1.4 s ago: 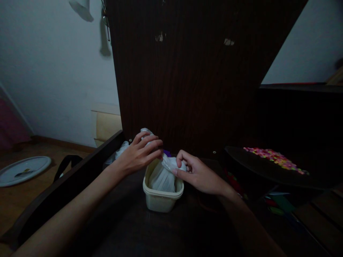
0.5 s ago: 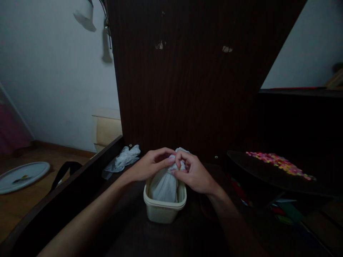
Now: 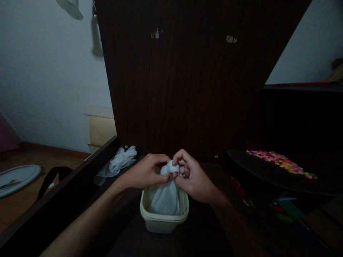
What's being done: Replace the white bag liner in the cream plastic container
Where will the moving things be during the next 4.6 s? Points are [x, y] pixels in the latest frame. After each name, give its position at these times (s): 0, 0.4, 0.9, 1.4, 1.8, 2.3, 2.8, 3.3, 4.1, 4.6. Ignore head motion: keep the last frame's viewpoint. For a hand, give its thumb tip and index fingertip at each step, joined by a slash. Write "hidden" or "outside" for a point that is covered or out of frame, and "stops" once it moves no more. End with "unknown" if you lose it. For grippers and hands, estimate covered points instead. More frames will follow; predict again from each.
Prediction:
left hand: [174, 177]/[175, 173] [168, 160]/[170, 162] [166, 173]/[168, 172] [165, 169]/[169, 168] [169, 174]/[166, 161] [169, 173]/[171, 158] [167, 168]/[168, 166] [167, 172]/[165, 164] [171, 173]/[161, 164] [168, 170]/[170, 163]
right hand: [172, 180]/[175, 168] [167, 172]/[171, 160] [166, 173]/[171, 159] [171, 172]/[172, 162] [174, 173]/[171, 162] [176, 170]/[172, 161] [178, 170]/[178, 163] [181, 174]/[178, 167] [176, 172]/[177, 166] [177, 175]/[177, 168]

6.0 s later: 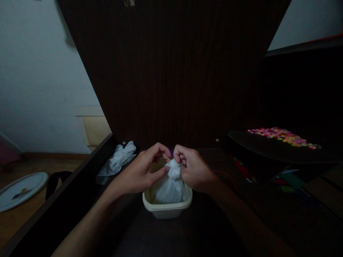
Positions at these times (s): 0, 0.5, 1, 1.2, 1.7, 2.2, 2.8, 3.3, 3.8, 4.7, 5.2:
filled white plastic bag: [171, 186] [169, 185] [170, 186] [171, 187] [171, 184] [172, 183] [173, 183] [173, 184] [171, 183] [168, 178] [167, 180]
left hand: [169, 167]/[172, 158] [167, 163]/[169, 157] [170, 166]/[163, 160] [172, 167]/[169, 161] [170, 163]/[177, 153] [173, 165]/[175, 157] [174, 166]/[169, 174] [178, 178]/[170, 166] [179, 173]/[175, 169] [173, 153]/[167, 148] [170, 152]/[160, 146]
right hand: [178, 169]/[179, 164] [180, 167]/[173, 160] [175, 162]/[178, 161] [175, 163]/[178, 162] [167, 165]/[173, 158] [177, 162]/[167, 158] [178, 155]/[174, 156] [182, 152]/[176, 153] [185, 151]/[174, 149] [180, 147]/[182, 153] [165, 171]/[168, 173]

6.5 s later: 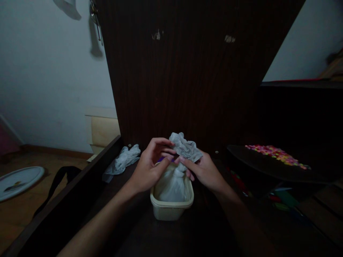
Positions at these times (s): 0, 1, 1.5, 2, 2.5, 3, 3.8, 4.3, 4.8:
filled white plastic bag: [175, 180] [171, 186] [170, 185] [176, 171] [209, 143] [200, 157] [193, 159] stops
cream plastic container: [171, 200] [171, 198] [171, 197] [171, 197] [171, 194] stops
left hand: [174, 156]/[171, 144] [162, 226]/[162, 169] [165, 222]/[161, 171] [164, 222]/[160, 173] [165, 223]/[163, 173] stops
right hand: [177, 157]/[179, 156] [175, 189]/[179, 174] [182, 195]/[182, 183] [188, 150]/[190, 150] [210, 127]/[213, 125] [215, 143]/[219, 138] [190, 164]/[193, 150] [190, 165]/[195, 150] [189, 165]/[186, 157]

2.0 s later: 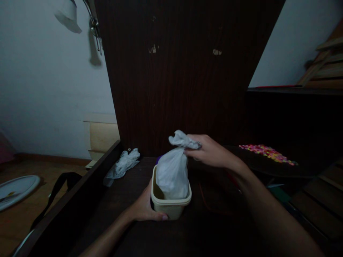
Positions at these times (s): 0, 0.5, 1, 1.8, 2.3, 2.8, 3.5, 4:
filled white plastic bag: [173, 170] [203, 144] [197, 158] [191, 160] [192, 160] [192, 161] [196, 163] [196, 163]
left hand: [165, 221]/[159, 175] [166, 221]/[162, 175] [166, 222]/[162, 174] [166, 223]/[162, 175] [166, 223]/[161, 174] [165, 224]/[161, 173] [149, 217]/[156, 173] [117, 181]/[127, 173]
right hand: [184, 151]/[186, 151] [204, 129]/[206, 127] [210, 144]/[213, 139] [188, 166]/[190, 152] [188, 166]/[192, 152] [187, 167]/[184, 159] [191, 162]/[184, 156] [189, 171]/[179, 160]

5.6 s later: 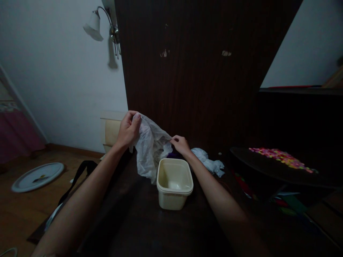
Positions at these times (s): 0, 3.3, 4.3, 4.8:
empty white plastic bag liner: [150, 146] [177, 181] [172, 178] [167, 176]
left hand: [141, 114]/[139, 119] [153, 156]/[150, 153] [166, 201]/[170, 187] [166, 202]/[169, 192]
right hand: [170, 140]/[170, 142] [193, 154]/[191, 153] unknown

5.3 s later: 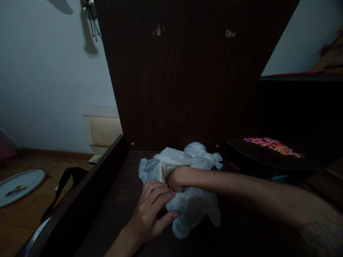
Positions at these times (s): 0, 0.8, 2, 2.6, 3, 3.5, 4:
left hand: [177, 213]/[177, 198] [157, 158]/[162, 156] [151, 163]/[151, 160] [162, 201]/[163, 192] [146, 190]/[154, 184] [164, 201]/[156, 168] [176, 211]/[154, 173]

